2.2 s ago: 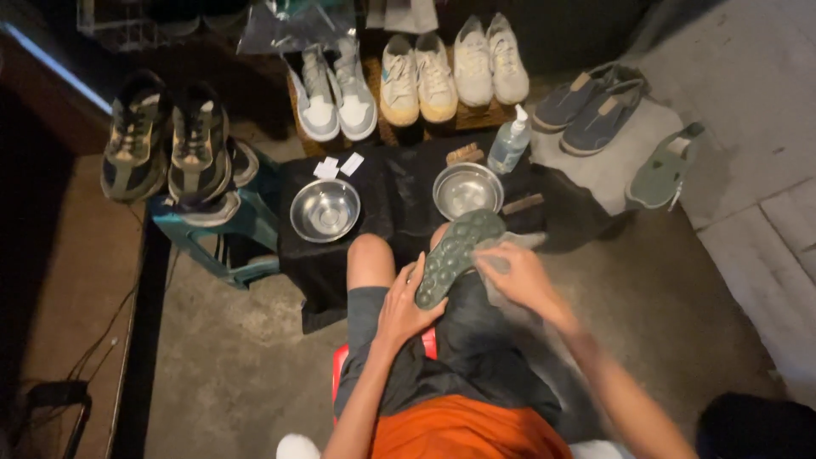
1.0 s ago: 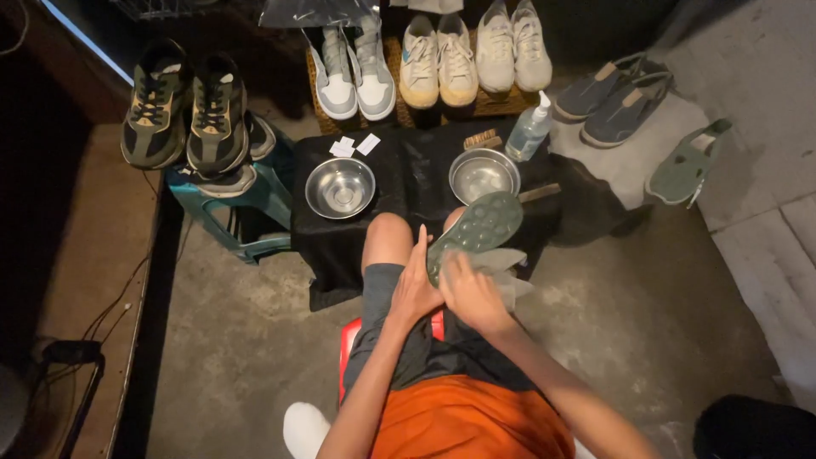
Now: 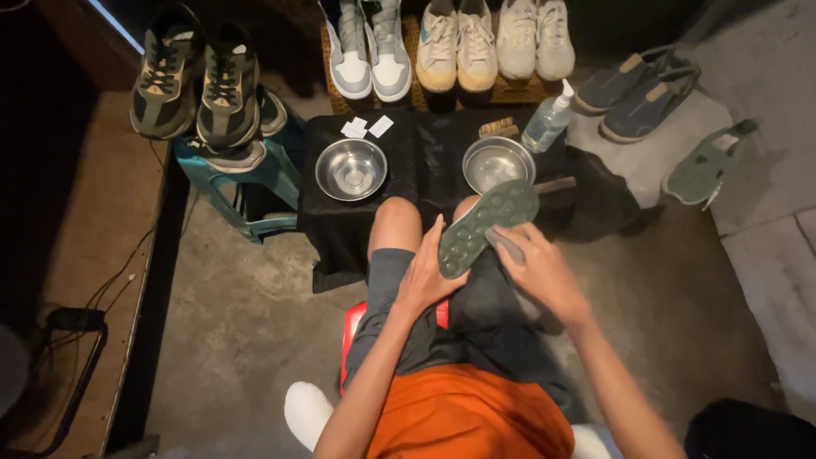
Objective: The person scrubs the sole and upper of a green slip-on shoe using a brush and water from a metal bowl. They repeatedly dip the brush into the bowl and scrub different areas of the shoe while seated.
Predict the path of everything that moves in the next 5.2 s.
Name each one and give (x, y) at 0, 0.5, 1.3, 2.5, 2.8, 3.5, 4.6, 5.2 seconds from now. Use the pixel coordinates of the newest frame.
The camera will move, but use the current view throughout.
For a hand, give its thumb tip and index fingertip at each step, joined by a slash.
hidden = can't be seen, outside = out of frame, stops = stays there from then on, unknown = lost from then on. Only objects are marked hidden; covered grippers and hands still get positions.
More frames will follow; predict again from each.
green slip-on shoe: (486, 224) (485, 224) (487, 224) (492, 221) (461, 230) (461, 230) (468, 225) (470, 224)
grey cloth: (516, 265) (508, 266) (497, 259) (483, 330) stops
dark brown scrub brush: (556, 185) (556, 185) (556, 185) (556, 185) (556, 185) (556, 185) (501, 163) (513, 162)
left hand: (466, 272)/(440, 215) (469, 270)/(441, 212) (468, 268)/(445, 216) (474, 235)/(430, 170) (482, 188)/(458, 144) (481, 178)/(459, 148) (482, 174)/(458, 149) (492, 178)/(467, 144)
right hand: (495, 249)/(495, 232) (489, 263)/(487, 246) (475, 268)/(478, 240) (494, 228)/(494, 213) (462, 237)/(465, 210) (521, 204)/(568, 175) (484, 183)/(506, 148) (491, 179)/(522, 147)

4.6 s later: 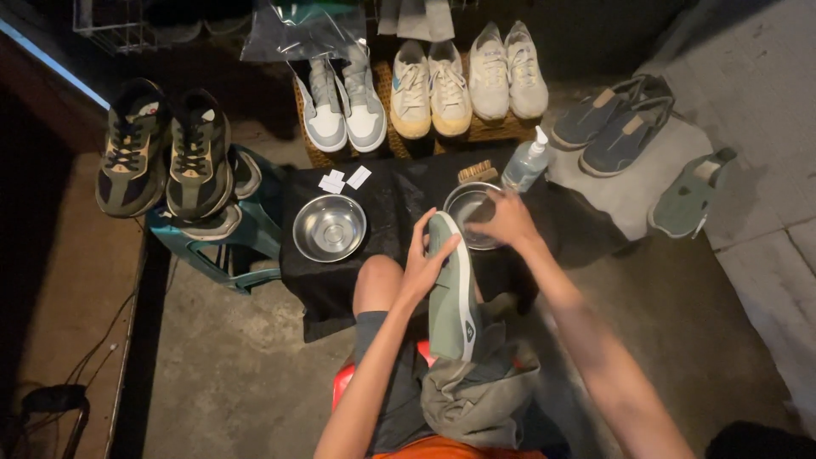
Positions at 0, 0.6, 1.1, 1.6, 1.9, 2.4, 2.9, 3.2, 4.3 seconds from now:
dark brown scrub brush: (482, 213) (493, 214) (501, 220) (515, 255) (501, 291) (485, 321) (490, 333) (490, 361) (488, 342)
left hand: (460, 235)/(435, 207) (470, 242)/(443, 204) (471, 251)/(444, 205) (475, 248)/(450, 204) (481, 245)/(459, 205) (484, 244)/(462, 200) (488, 246)/(466, 202) stops
right hand: (467, 231)/(487, 193) (474, 230)/(502, 194) (484, 230)/(514, 192) (500, 283)/(521, 217) (493, 316)/(492, 255) (478, 344)/(469, 284) (487, 361)/(469, 300) (489, 377)/(467, 321) (479, 378)/(466, 311)

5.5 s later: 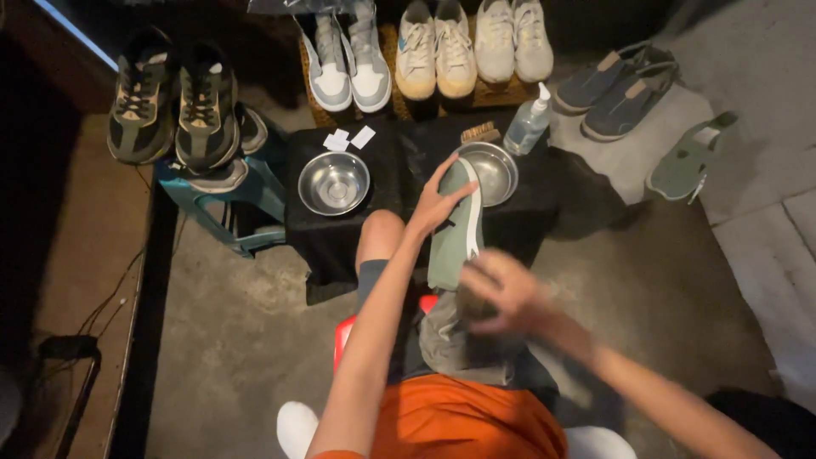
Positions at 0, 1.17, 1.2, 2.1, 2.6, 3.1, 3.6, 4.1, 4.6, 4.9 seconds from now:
green slip-on shoe: (456, 227) (457, 232) (456, 232) (459, 236) (461, 232) (458, 233) (461, 240) stops
dark brown scrub brush: (474, 296) (477, 293) (485, 277) (477, 307) (482, 299) (472, 321) (487, 271) (492, 241) (489, 270) (495, 268)
left hand: (480, 182)/(458, 153) (476, 191)/(453, 163) (475, 190)/(452, 163) (492, 197)/(470, 155) (485, 191)/(461, 157) (483, 191)/(460, 156) (498, 201)/(479, 156) (495, 198)/(479, 152) (495, 201)/(477, 155) (497, 208)/(482, 160)
right hand: (461, 328)/(456, 273) (469, 324)/(466, 267) (472, 314)/(473, 252) (479, 341)/(458, 294) (475, 329)/(470, 282) (466, 345)/(452, 308) (479, 306)/(470, 247) (469, 275)/(482, 213) (475, 304)/(466, 243) (483, 301)/(474, 243)

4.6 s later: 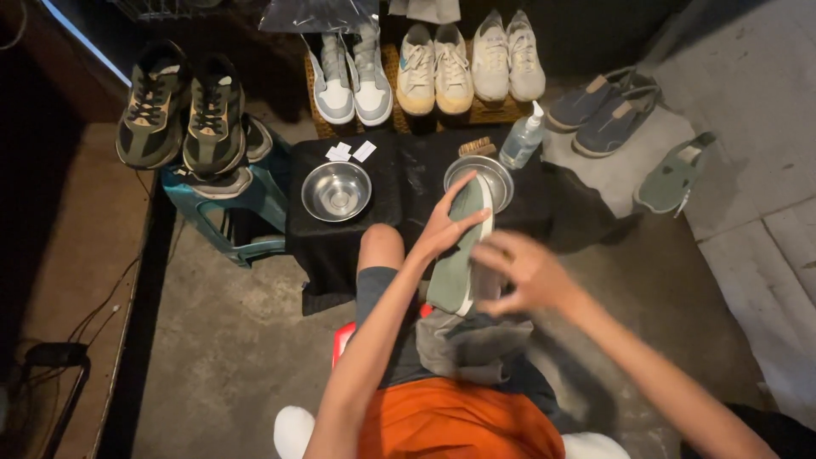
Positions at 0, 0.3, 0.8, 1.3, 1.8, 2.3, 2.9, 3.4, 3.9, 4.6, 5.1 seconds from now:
green slip-on shoe: (462, 246) (462, 249) (465, 253) (455, 270) (474, 239) (475, 245) (474, 243) (479, 242) (475, 238) (467, 199) (466, 201)
dark brown scrub brush: (488, 275) (494, 274) (503, 248) (509, 234) (512, 217) (507, 244) (504, 259) (518, 202) (506, 242) (493, 218) (506, 188)
left hand: (493, 208)/(475, 167) (495, 215)/(480, 171) (488, 219)/(480, 176) (492, 277)/(482, 189) (509, 255)/(486, 160) (500, 263)/(490, 166) (499, 263)/(485, 163) (510, 265)/(497, 165) (497, 259)/(490, 159) (488, 224)/(476, 132) (489, 228)/(474, 134)
right hand: (475, 309)/(466, 249) (483, 307)/(473, 249) (487, 281)/(491, 222) (507, 232)/(513, 202) (496, 252)/(511, 187) (500, 280)/(486, 226) (501, 293)/(483, 240) (509, 236)/(510, 169) (501, 280)/(485, 226) (488, 253)/(477, 202) (495, 220)/(501, 156)

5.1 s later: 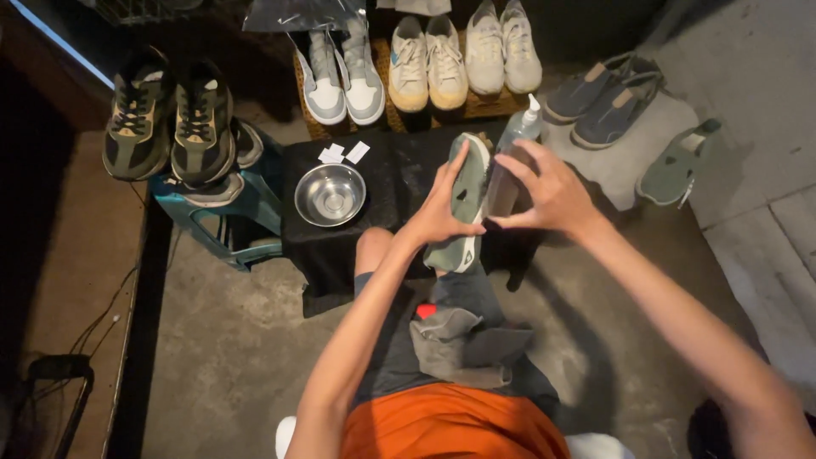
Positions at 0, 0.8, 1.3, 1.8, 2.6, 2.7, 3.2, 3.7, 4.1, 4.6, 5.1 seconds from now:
green slip-on shoe: (462, 204) (459, 208) (461, 209) (463, 210) (477, 213) (476, 215) (471, 210) (453, 205) stops
dark brown scrub brush: (502, 189) (488, 229) (503, 193) (503, 199) (527, 129) (524, 140) (507, 208) (493, 174) (484, 175) (504, 152) (492, 181)
left hand: (486, 231)/(468, 134) (480, 234)/(463, 140) (486, 240)/(471, 143) (485, 241)/(471, 145) (492, 252)/(486, 150) (499, 249)/(485, 144) (509, 231)/(484, 137) (489, 209)/(446, 126) (485, 200)/(436, 123) (483, 202)/(437, 126) (490, 202)/(445, 127)
right hand: (493, 222)/(497, 156) (490, 264)/(469, 219) (494, 231)/(488, 162) (500, 233)/(484, 170) (520, 138)/(517, 100) (520, 142)/(510, 112) (499, 247)/(492, 184) (474, 190)/(501, 157) (469, 185)/(491, 159) (480, 156)/(523, 133) (477, 198)/(504, 161)

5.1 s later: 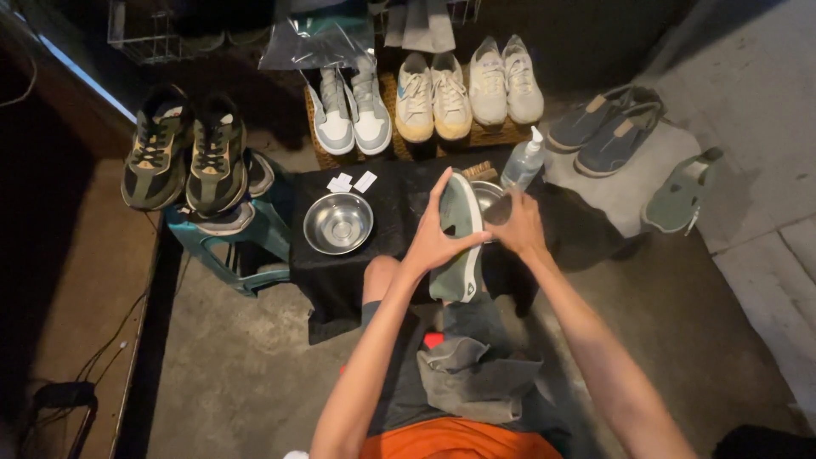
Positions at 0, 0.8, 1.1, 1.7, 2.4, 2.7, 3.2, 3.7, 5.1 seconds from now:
dark brown scrub brush: (497, 210) (518, 231) (506, 217) (497, 231) (499, 230) (502, 239) (479, 281) (484, 280) (502, 251)
left hand: (495, 235)/(450, 161) (491, 208)/(461, 159) (497, 199)/(473, 154) (490, 194)/(462, 151) (489, 201)/(458, 153) (495, 204)/(469, 156) (489, 203)/(461, 155) (492, 203)/(464, 155) (498, 209)/(473, 158)
right hand: (482, 227)/(508, 191) (504, 266)/(529, 209) (491, 252)/(506, 199) (485, 261)/(495, 206) (486, 264)/(497, 202) (490, 271)/(495, 213) (475, 308)/(465, 260) (486, 309)/(470, 260) (506, 280)/(495, 231)

